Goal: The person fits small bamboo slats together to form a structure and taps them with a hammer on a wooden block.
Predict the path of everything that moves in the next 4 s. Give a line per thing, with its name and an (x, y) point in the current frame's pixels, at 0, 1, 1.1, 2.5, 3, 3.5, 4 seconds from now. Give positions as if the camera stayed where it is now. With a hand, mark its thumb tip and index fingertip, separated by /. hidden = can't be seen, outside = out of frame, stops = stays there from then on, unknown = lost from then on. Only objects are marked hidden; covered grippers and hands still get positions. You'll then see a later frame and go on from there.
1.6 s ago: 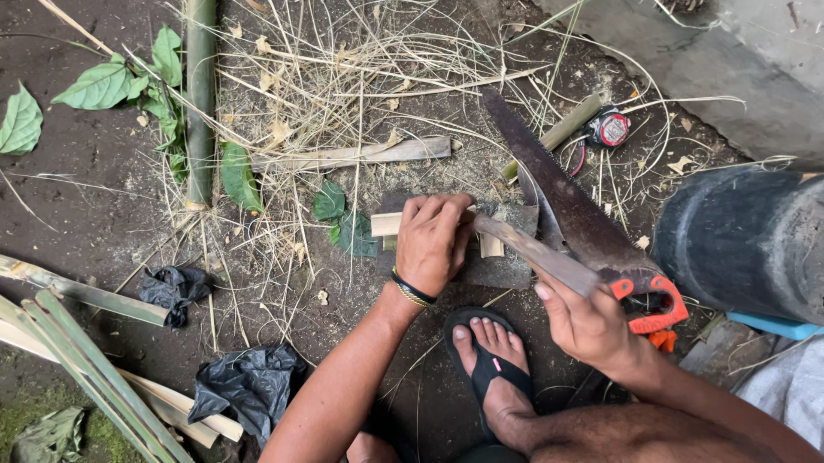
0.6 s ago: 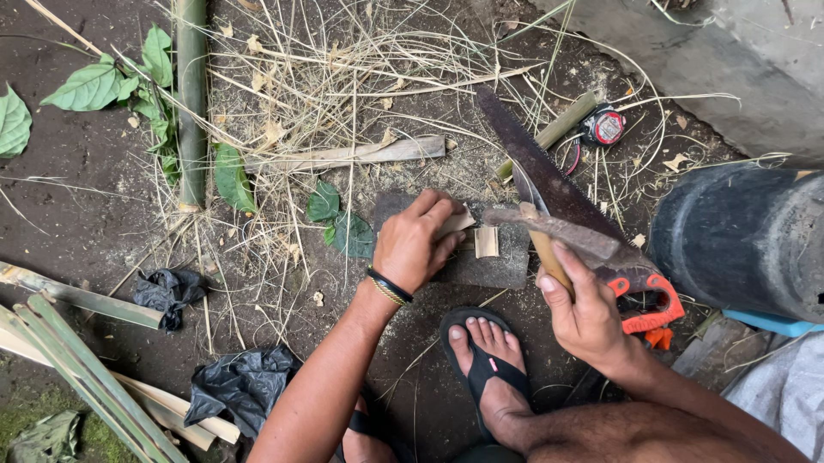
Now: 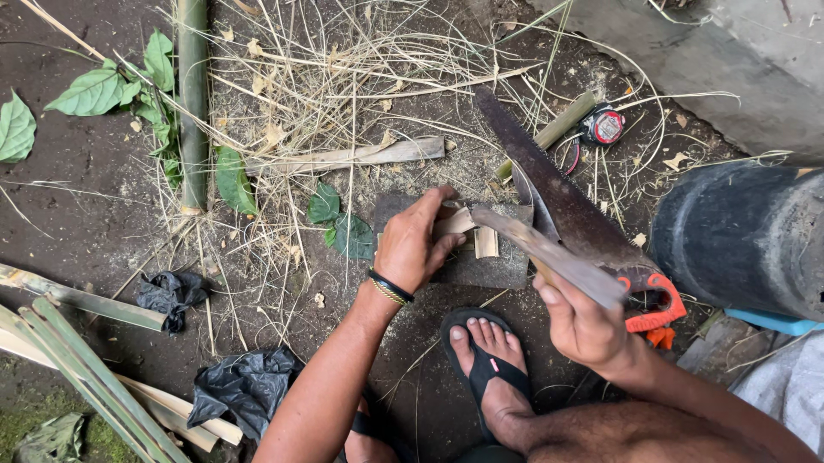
wooden-handled hammer with curved head: (548, 264) (567, 266) (519, 249) (515, 256) (534, 254) (558, 269) (505, 227)
right hand: (546, 288)/(549, 268) (554, 287)/(550, 261) (536, 280)/(529, 265) (540, 284)/(530, 268) (543, 284)/(543, 271) (547, 285)/(552, 272) (539, 275)/(516, 232)

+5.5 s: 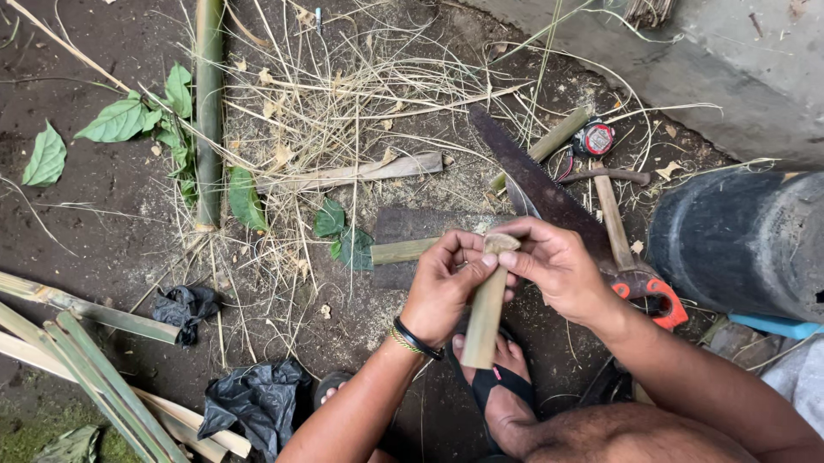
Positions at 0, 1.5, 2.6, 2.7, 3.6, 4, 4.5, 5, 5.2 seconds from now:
bamboo slat with short end piece: (487, 306) (528, 223) (422, 189) (423, 191) (398, 192) stops
flat bamboo slat: (409, 250) (409, 250) (409, 250) (409, 250) (409, 250) (409, 250) (409, 250) (409, 250) (434, 243)
small curved bamboo piece: (476, 247) (476, 247) (496, 247) (496, 249) (490, 257) (491, 259) (496, 265) (506, 243) (509, 243)
left hand: (489, 256)/(491, 248) (447, 230)/(423, 193) (409, 204)/(393, 176) (414, 216)/(402, 189) (495, 275)/(480, 247) (501, 277)/(483, 245) (504, 283)/(486, 246) (467, 266)/(450, 222) (445, 260)/(443, 226)
right hand: (503, 257)/(491, 234) (513, 248)/(501, 258) (510, 247)/(498, 230) (514, 246)/(500, 232) (517, 244)/(486, 243) (514, 247)/(487, 247) (509, 253)/(485, 245) (520, 244)/(507, 228) (517, 248)/(511, 228)

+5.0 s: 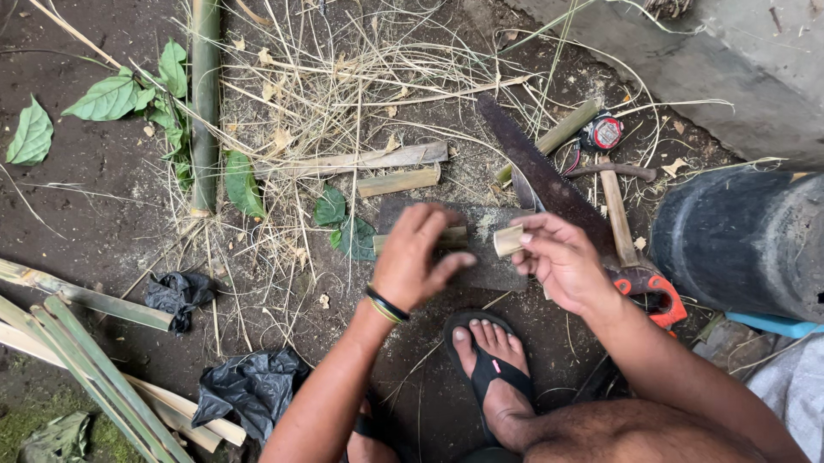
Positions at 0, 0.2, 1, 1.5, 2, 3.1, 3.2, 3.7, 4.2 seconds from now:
flat bamboo slat: (435, 238) (445, 238) (471, 242) (473, 243) (472, 257) (428, 252) (433, 245) stops
small curved bamboo piece: (510, 239) (512, 239) (507, 247) (498, 250) (503, 259) (523, 236) stops
left hand: (471, 261)/(455, 217) (447, 254)/(446, 220) (474, 257)/(477, 216) (476, 257)/(480, 211) (493, 273)/(483, 242) (437, 258)/(430, 217) (398, 229)/(382, 205) (352, 325)/(345, 312) (131, 349)/(128, 341)
right hand: (523, 240)/(510, 224) (520, 245)/(514, 224) (508, 262)/(520, 256) (501, 271)/(516, 263) (501, 273)/(509, 255) (502, 272)/(510, 250) (504, 273)/(512, 251) (525, 265)/(531, 260) (487, 292)/(492, 287)

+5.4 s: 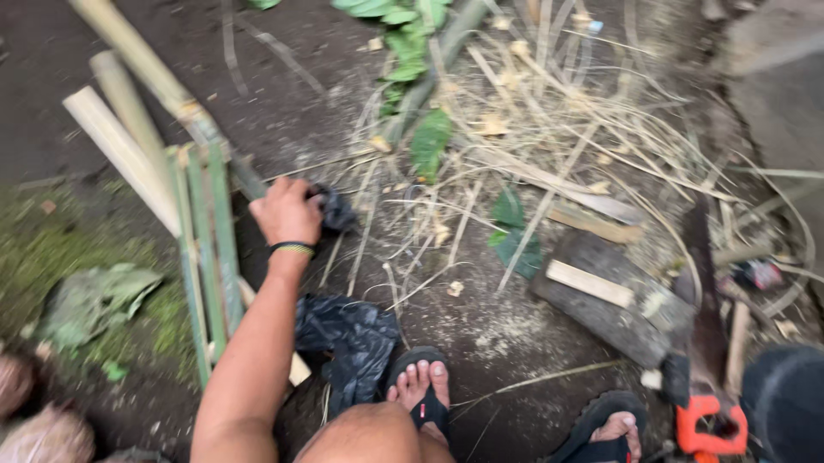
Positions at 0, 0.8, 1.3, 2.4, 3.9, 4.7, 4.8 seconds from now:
wooden-handled hammer with curved head: (739, 328) (789, 328) outside (726, 380) (736, 369) (626, 388) (626, 388)
flat bamboo slat: (590, 284) (590, 284) (590, 284) (591, 275) (566, 268) (616, 281) (623, 284)
left hand: (314, 201)/(310, 195) (269, 166)/(270, 160) (708, 294)/(706, 288) (695, 298)/(695, 294) (676, 300)/(687, 293) (674, 306)/(696, 295) (677, 307)/(700, 293)
right hand: (668, 376)/(674, 367) (787, 363)/(805, 355) outside (726, 419)/(721, 401) (713, 394)/(751, 382) (633, 398)/(650, 386) (695, 379)/(710, 367)

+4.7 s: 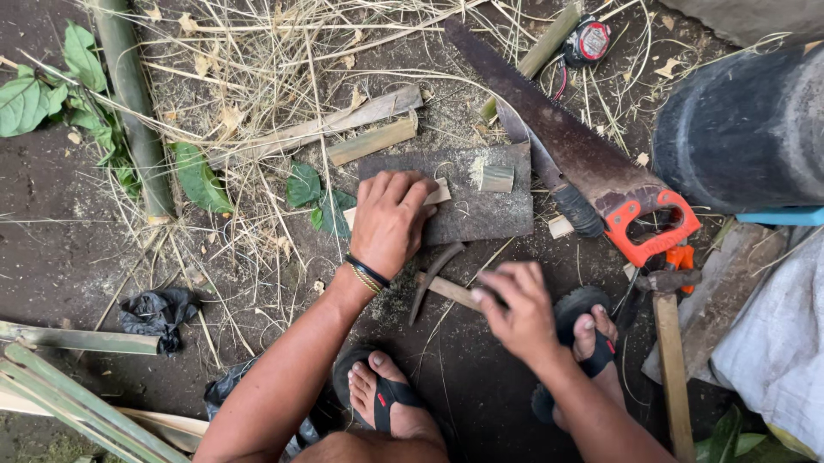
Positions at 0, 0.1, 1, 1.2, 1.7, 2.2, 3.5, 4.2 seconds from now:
wooden-handled hammer with curved head: (451, 291) (451, 291) (451, 291) (451, 291) (451, 291) (451, 291) (450, 291) (514, 250)
flat bamboo slat: (415, 199) (420, 198) (427, 207) (428, 208) (425, 214) (423, 215) (411, 214) (407, 212)
small curved bamboo piece: (497, 179) (497, 179) (466, 205) (464, 207) (463, 208) (461, 211) hidden hidden
left hand: (429, 206)/(433, 186) (427, 207)/(430, 184) (454, 222)/(452, 184) (452, 223)/(455, 183) (454, 224)/(449, 187) (454, 223)/(449, 188) (458, 223)/(461, 191) (456, 221)/(458, 191)
right hand: (472, 298)/(478, 278) (500, 249)/(506, 229) (458, 218)/(462, 183) (460, 222)/(460, 183) (461, 222)/(460, 183) (460, 222)/(460, 185) (459, 316)/(467, 282) (521, 291)/(528, 256)

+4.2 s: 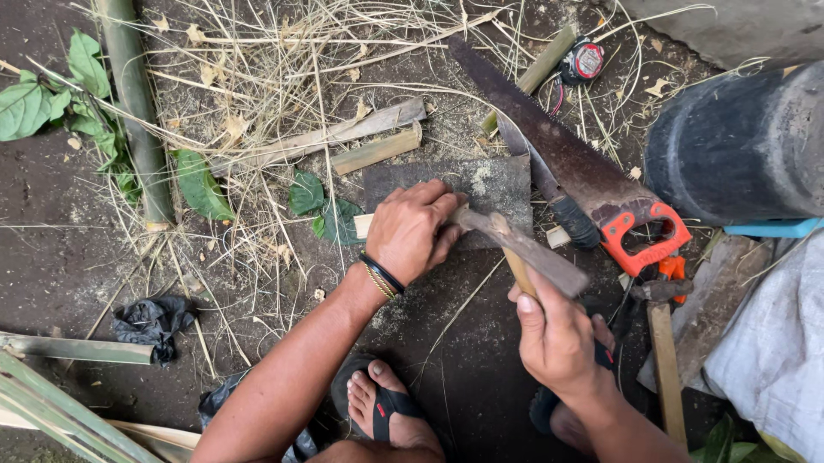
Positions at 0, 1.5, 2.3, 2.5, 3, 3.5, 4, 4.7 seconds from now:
wooden-handled hammer with curved head: (515, 257) (558, 294) (569, 312) (507, 249) (529, 255) (488, 231) (492, 230) (589, 212)
flat bamboo slat: (406, 220) (413, 221) (412, 222) (411, 223) (412, 223) (409, 229) (409, 225) (434, 263)
left hand: (458, 229)/(460, 200) (456, 231)/(459, 202) (457, 231)/(460, 200) (456, 231)/(457, 201) (453, 230)/(455, 201) (450, 234)/(450, 208) (450, 234)/(448, 206) (446, 294)/(461, 249)
right hand: (523, 297)/(530, 263) (541, 312)/(559, 291) (544, 314)/(556, 330) (517, 291)/(523, 270) (537, 294)/(546, 263) (512, 287)/(503, 243) (515, 280)/(511, 239) (562, 258)/(581, 229)

